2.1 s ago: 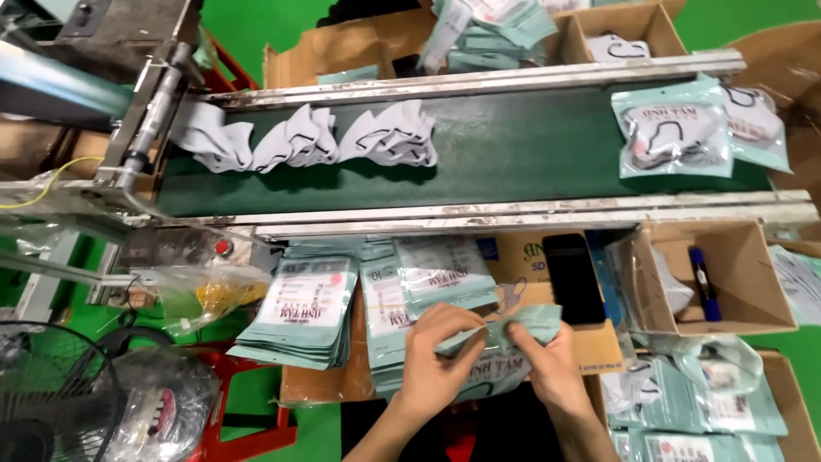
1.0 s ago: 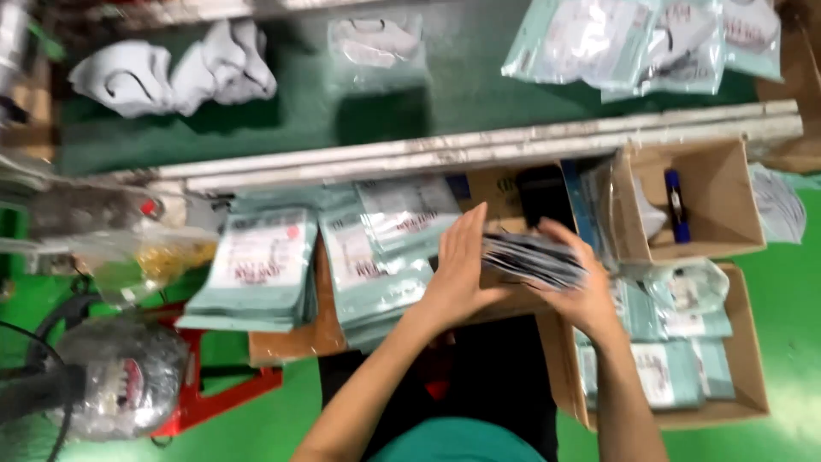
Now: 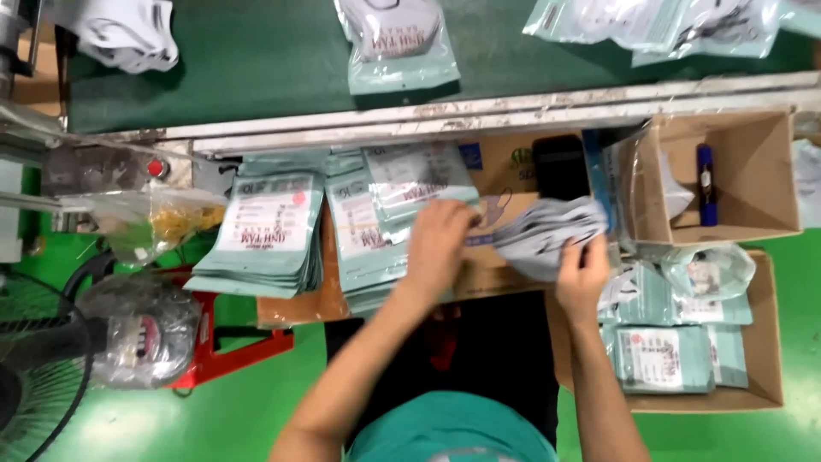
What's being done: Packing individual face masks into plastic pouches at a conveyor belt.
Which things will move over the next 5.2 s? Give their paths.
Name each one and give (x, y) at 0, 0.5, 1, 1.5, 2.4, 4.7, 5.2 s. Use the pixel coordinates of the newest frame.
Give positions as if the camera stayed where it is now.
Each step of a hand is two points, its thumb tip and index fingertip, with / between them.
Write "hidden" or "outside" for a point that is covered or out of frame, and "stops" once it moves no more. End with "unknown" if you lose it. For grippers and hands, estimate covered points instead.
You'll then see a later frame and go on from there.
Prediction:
stack of grey face masks: (552, 237) (516, 233) (431, 223) (433, 245) (453, 201) hidden hidden
teal plastic mask pouch: (421, 184) (419, 181) (399, 170) (398, 186) (425, 184) (605, 26) (605, 26)
stack of grey face masks: (128, 36) (128, 36) (128, 36) (128, 36) (128, 36) (128, 36) (210, 32)
left hand: (466, 232)/(470, 209) (422, 216)/(429, 209) (403, 211)/(407, 197) (415, 228)/(407, 225) (463, 254)/(465, 242) (429, 141)/(423, 117) (269, 90)/(195, 13)
right hand: (565, 241)/(566, 227) (545, 225)/(540, 201) (462, 207)/(457, 202) (454, 224)/(463, 210) (484, 238)/(473, 227) outside unknown

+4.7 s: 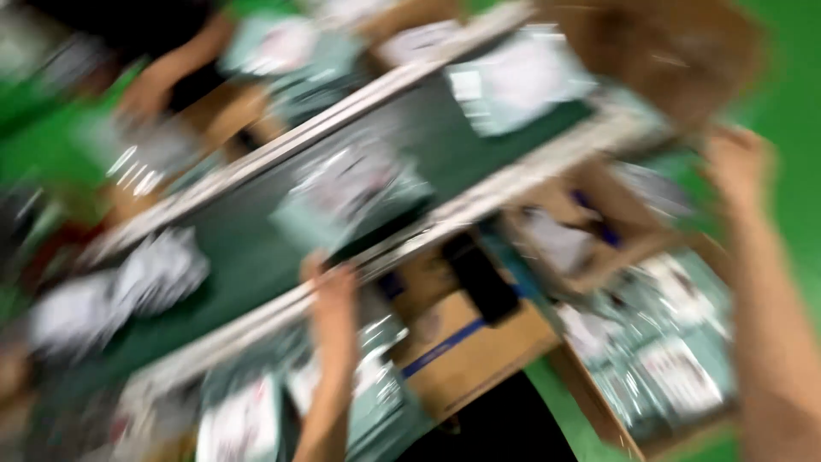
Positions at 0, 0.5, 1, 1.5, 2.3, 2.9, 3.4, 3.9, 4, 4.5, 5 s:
stack of grey face masks: (160, 269) (145, 283) (227, 255) (435, 337) (454, 345) (450, 328) (377, 358) (394, 367) (389, 360) (368, 359) hidden
teal plastic mask pouch: hidden (345, 333) (345, 333) (345, 333) (345, 333) (348, 327) (340, 331) (339, 334) (348, 314) (344, 347) (392, 356)
left hand: (354, 283)/(342, 267) (216, 297)/(141, 273) (251, 252)/(248, 240) (468, 373)/(405, 310) (472, 362)/(434, 322) (366, 360)/(369, 352) (369, 353)/(367, 337) (393, 379)/(384, 376) (396, 392)/(384, 385) (390, 366)/(370, 349) (423, 450)/(417, 430)

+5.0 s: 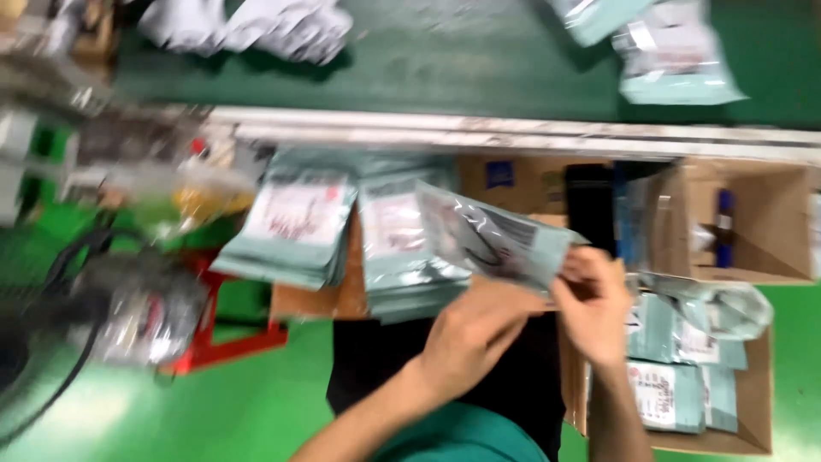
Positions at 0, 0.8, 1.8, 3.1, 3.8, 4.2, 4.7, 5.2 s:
teal plastic mask pouch: (494, 237) (522, 302) (508, 299) (634, 87) stops
stack of empty teal pouches: (293, 221) (293, 221) (293, 221) (293, 221) (293, 221) (293, 221) (293, 221) (305, 232)
stack of empty teal pouches: (404, 237) (404, 237) (404, 237) (411, 276) (400, 254) (407, 244) stops
left hand: (526, 327)/(534, 308) (465, 277)/(467, 273) (480, 293)/(477, 283) (391, 289)/(377, 252) (395, 257)/(379, 230) (382, 254)/(363, 227) (391, 257)/(354, 215) (265, 226)/(255, 213)
right hand: (550, 276)/(563, 257) (594, 284)/(590, 276) (506, 289)/(502, 285) (387, 45)/(390, 52) (283, 171)/(250, 153) (468, 249)/(473, 218) (470, 247)/(482, 217) (342, 259)/(347, 220)

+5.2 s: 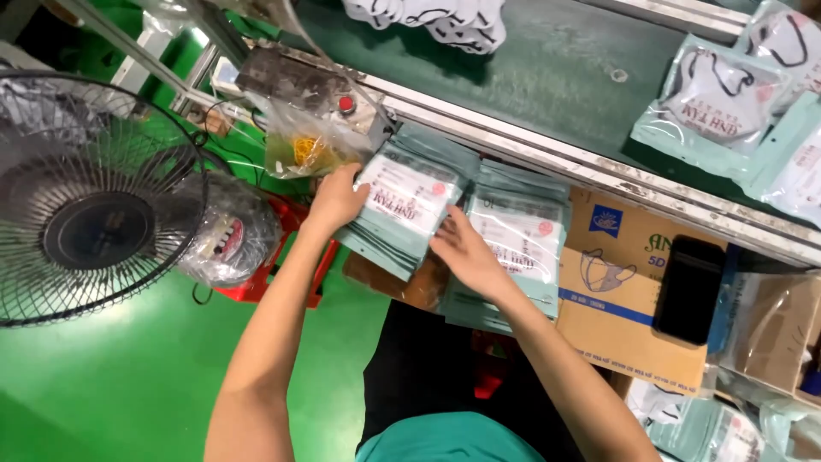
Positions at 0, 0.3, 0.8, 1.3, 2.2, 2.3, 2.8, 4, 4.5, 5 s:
stack of empty teal pouches: (404, 203) (402, 212) (405, 229) (438, 173) (410, 231) (411, 236) (443, 238) (486, 328) (475, 326) (452, 326)
stack of empty teal pouches: (513, 244) (513, 244) (513, 244) (513, 244) (510, 242) (510, 243) (732, 279) (502, 241) (510, 246) (486, 245)
teal plastic mask pouch: hidden hidden hidden hidden hidden hidden hidden (505, 239) (508, 241) (483, 237)
left hand: (365, 185)/(359, 170) (382, 215)/(392, 178) (312, 177)/(339, 175) (375, 222)/(364, 192) (369, 218)/(373, 208) (369, 217)/(371, 207) (399, 225)/(406, 208) (456, 229)/(452, 211) (457, 226)/(467, 215) (435, 220)/(443, 220)
right hand: (434, 240)/(446, 205) (425, 256)/(419, 198) (450, 211)/(450, 177) (475, 189)/(484, 170) (555, 253)/(553, 245) (549, 249)/(553, 238) (795, 322)/(772, 313) (546, 259)/(561, 233) (542, 269)/(557, 245) (517, 241)/(532, 220)

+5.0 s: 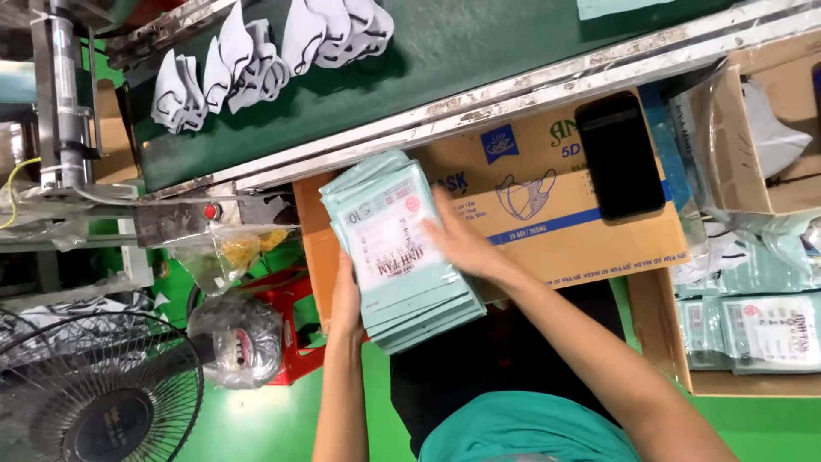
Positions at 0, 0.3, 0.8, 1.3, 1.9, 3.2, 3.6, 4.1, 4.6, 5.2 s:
stack of grey face masks: (340, 31) (340, 31) (370, 49) (542, 232) (594, 219) (561, 235) (472, 280) (432, 281) (423, 255) hidden
teal plastic mask pouch: (395, 237) (387, 238) (387, 238) (387, 238) (387, 238) (387, 238) (378, 233) (382, 221) (385, 218) (442, 245)
left hand: (343, 252)/(362, 239) (348, 173)/(294, 125) (391, 61)/(400, 27) (534, 266)/(488, 207) (514, 256)/(495, 208) (511, 314)/(500, 280) (393, 298)/(391, 291) (376, 320)/(364, 311) (423, 278)/(396, 254) (494, 377)/(496, 366)
right hand: (425, 222)/(437, 187) (471, 193)/(468, 178) (510, 177)/(530, 117) (558, 236)/(548, 209) (598, 239)/(612, 210) (600, 224)/(597, 205) (496, 263)/(488, 242) (446, 276)/(448, 256) (436, 256)/(465, 209) (490, 289)/(491, 262)

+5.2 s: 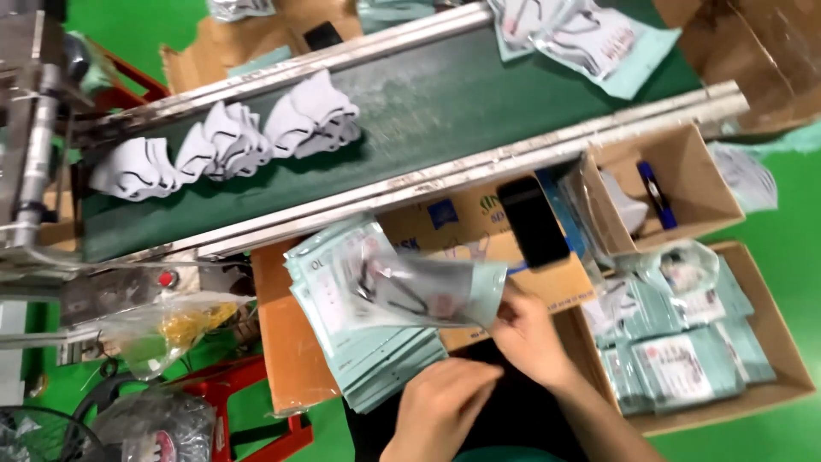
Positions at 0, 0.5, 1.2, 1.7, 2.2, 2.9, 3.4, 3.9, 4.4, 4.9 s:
teal plastic mask pouch: (423, 287) (450, 320) (452, 308) (617, 87) stops
stack of grey face masks: (312, 115) (312, 115) (312, 115) (304, 118) (529, 284) (513, 278) (520, 286) (518, 288) (505, 276) (488, 268)
left hand: (492, 386)/(493, 372) (386, 336)/(384, 330) (426, 314)/(423, 305) (321, 135)/(321, 107) (496, 293)/(510, 258) (505, 313)/(481, 262) (521, 313)/(463, 257) (517, 310)/(470, 255) (505, 312)/(467, 268) (373, 339)/(375, 332)
right hand: (474, 314)/(471, 291) (507, 290)/(514, 267) (468, 282)/(473, 282) (487, 175)/(490, 142) (510, 292)/(507, 253) (509, 306)/(520, 232) (512, 307)/(537, 238) (512, 313)/(555, 226) (526, 276)/(520, 259) (512, 261)/(506, 247)

